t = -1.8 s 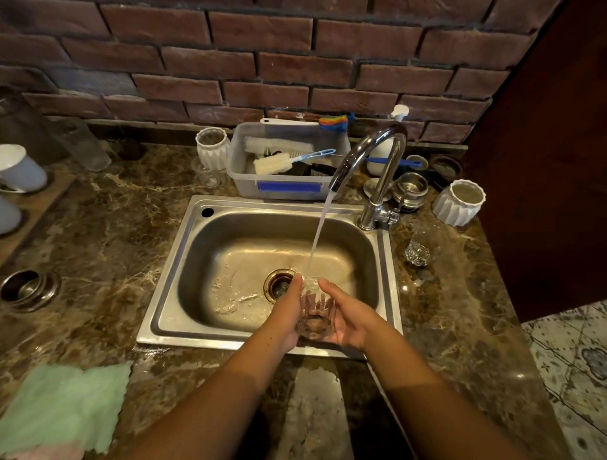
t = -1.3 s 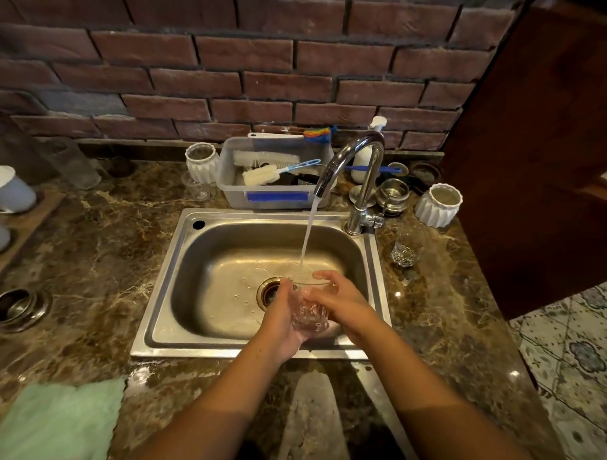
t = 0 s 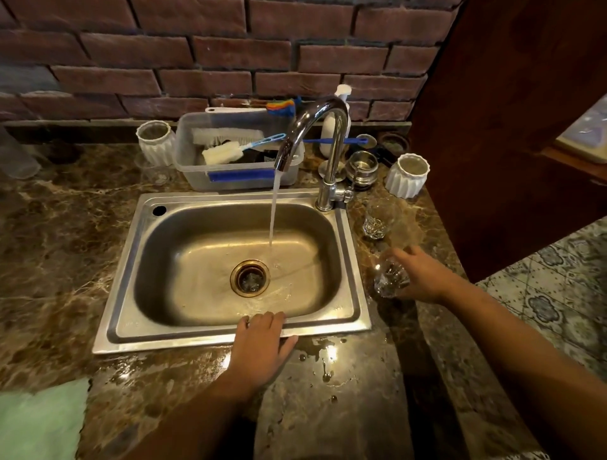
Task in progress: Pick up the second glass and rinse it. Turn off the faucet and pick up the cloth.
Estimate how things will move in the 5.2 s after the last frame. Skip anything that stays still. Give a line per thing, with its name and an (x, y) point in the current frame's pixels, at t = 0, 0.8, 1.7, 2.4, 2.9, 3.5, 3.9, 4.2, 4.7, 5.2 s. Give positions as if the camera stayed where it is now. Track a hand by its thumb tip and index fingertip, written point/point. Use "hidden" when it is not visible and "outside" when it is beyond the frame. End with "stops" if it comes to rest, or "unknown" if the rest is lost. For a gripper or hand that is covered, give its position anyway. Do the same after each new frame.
clear faceted drinking glass: (391, 274) (390, 256) (388, 256) hidden hidden hidden (387, 260) stops
left hand: (295, 332)/(284, 317) (295, 334)/(283, 321) (295, 333)/(284, 318) (294, 334)/(281, 326) (294, 341)/(279, 322) (295, 337)/(281, 322) (294, 330)/(284, 314) (187, 360)/(191, 349) outside/(6, 379) outside
right hand: (391, 297)/(383, 251) (377, 265)/(410, 238) (374, 266)/(412, 233) (344, 186)/(361, 183) (342, 185)/(357, 179) (343, 186)/(355, 176) (302, 236)/(306, 225) (200, 321)/(191, 330) (38, 412)/(52, 385) (37, 414)/(52, 401)

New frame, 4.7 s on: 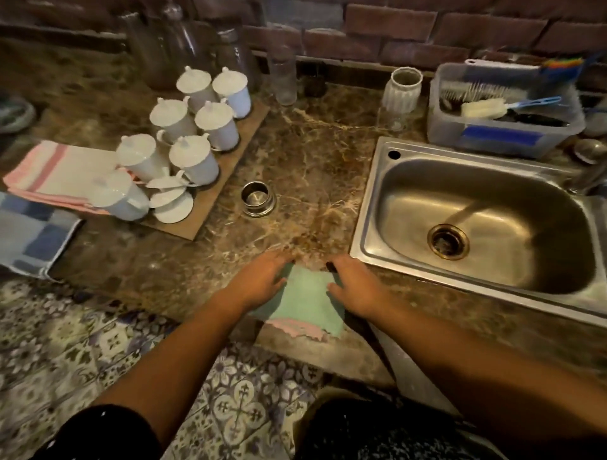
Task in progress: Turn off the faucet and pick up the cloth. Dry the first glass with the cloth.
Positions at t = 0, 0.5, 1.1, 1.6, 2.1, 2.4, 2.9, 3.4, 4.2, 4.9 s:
green and pink cloth: (303, 302) (299, 301) (380, 220) (479, 271) outside outside outside outside outside outside
left hand: (287, 280)/(295, 254) (281, 277)/(272, 271) (391, 180)/(386, 179) (473, 218)/(460, 211) (582, 263)/(569, 258) outside outside outside outside outside
right hand: (327, 285)/(329, 270) (320, 287)/(324, 282) (441, 200)/(410, 201) unknown

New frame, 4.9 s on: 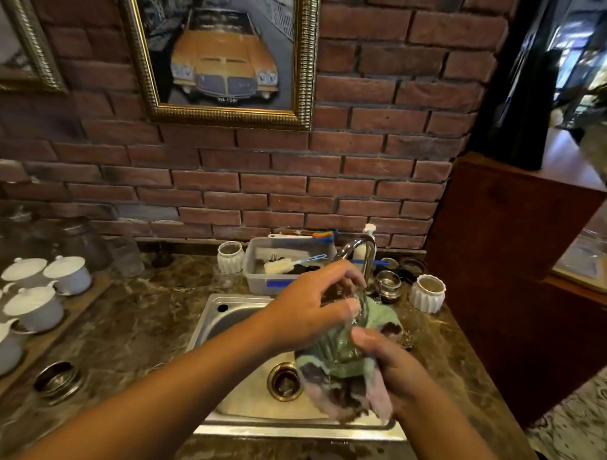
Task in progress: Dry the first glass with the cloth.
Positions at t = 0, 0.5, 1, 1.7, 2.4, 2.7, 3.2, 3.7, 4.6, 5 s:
clear faceted drinking glass: (343, 327) (340, 287) (342, 319) (341, 283) (334, 331) (340, 276) (338, 315) (335, 281) (334, 294) (314, 305)
green and pink cloth: (351, 360) (350, 310) (361, 336) (351, 308) (334, 356) (350, 296) (353, 341) (351, 302) (354, 307) (348, 307)
left hand: (362, 300)/(369, 287) (361, 276)/(360, 266) (366, 281)/(369, 276) (366, 274)/(363, 264) (352, 284)/(369, 281) (362, 267)/(358, 254) (352, 287)/(361, 266) (355, 274)/(351, 250) (327, 258)/(316, 245) (299, 282)/(325, 287)
right hand: (339, 352)/(310, 326) (310, 323)/(331, 280) (337, 344)/(327, 300) (309, 323)/(330, 283) (333, 352)/(312, 309) (308, 310)/(325, 271) (331, 360)/(314, 326) (307, 323)/(323, 281) (313, 312)/(318, 294) (309, 319)/(318, 298)

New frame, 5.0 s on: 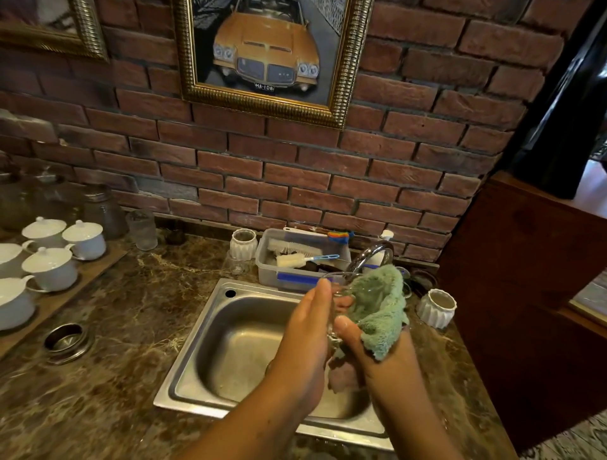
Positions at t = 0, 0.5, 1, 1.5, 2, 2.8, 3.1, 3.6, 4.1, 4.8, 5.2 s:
clear faceted drinking glass: (337, 305) (310, 323) (304, 353) (293, 353) (323, 348) (354, 341) (354, 329) (340, 333) (344, 332) (348, 342) (334, 338)
green and pink cloth: (375, 313) (369, 328) (362, 305) (328, 348) (351, 367) (380, 362) (375, 345) (362, 358) (371, 355) (379, 355) (355, 353)
left hand: (329, 281)/(351, 289) (274, 294)/(316, 304) (293, 323)/(318, 336) (293, 306)/(307, 324) (320, 307)/(330, 319) (346, 314)/(348, 319) (340, 295)/(356, 307) (320, 296)/(337, 312) (330, 297)/(345, 308) (340, 325)/(341, 311) (331, 300)/(348, 310)
right hand: (333, 320)/(343, 299) (358, 324)/(345, 306) (350, 308)/(356, 294) (307, 354)/(311, 371) (333, 369)/(319, 334) (368, 358)/(341, 327) (343, 340)/(337, 335) (326, 366)/(324, 342) (335, 360)/(325, 344) (370, 359)/(346, 322) (319, 372)/(322, 343)

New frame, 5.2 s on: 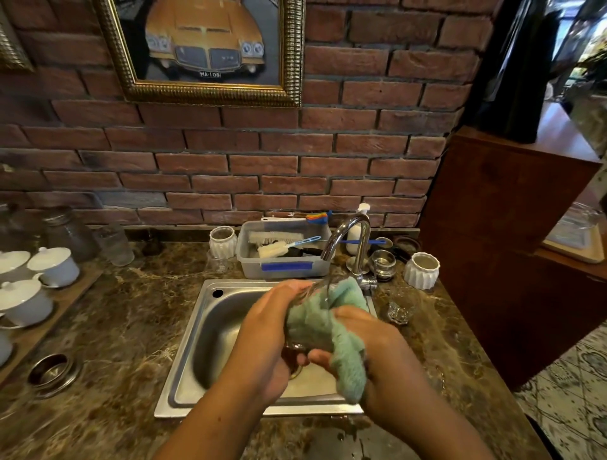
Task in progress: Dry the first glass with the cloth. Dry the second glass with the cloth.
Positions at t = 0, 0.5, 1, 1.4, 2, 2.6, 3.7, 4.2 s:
clear faceted drinking glass: (309, 319) (319, 316) (331, 339) (327, 328) (264, 349) (108, 418) (90, 447) (145, 441)
green and pink cloth: (332, 330) (354, 329) (361, 338) (360, 288) (319, 363) (253, 438) (291, 423) (399, 399)
left hand: (302, 282)/(320, 289) (311, 307)/(317, 298) (334, 309)/(356, 315) (321, 295)/(354, 304) (304, 379)/(271, 314) (148, 442)/(123, 399) (121, 456)/(66, 435) (312, 380)/(295, 338)
right hand: (297, 355)/(299, 326) (333, 333)/(314, 312) (338, 352)/(338, 364) (349, 290)/(354, 282) (308, 343)/(288, 351) (244, 412)/(255, 403) (295, 411)/(284, 405) (411, 389)/(379, 380)

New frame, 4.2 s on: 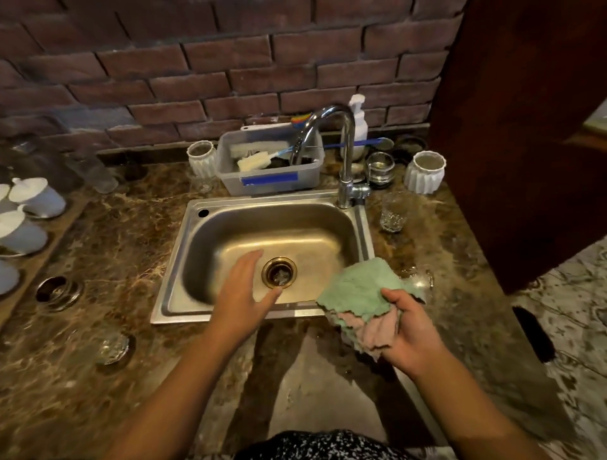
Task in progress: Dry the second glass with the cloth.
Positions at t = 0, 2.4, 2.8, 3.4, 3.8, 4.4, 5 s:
clear faceted drinking glass: (394, 213) (338, 175) (301, 171) (180, 160) (220, 162) (221, 217) (212, 188)
green and pink cloth: (365, 304) hidden hidden (199, 129) (242, 160) (243, 226) (237, 184)
left hand: (281, 289)/(264, 250) (327, 151)/(336, 150) unknown

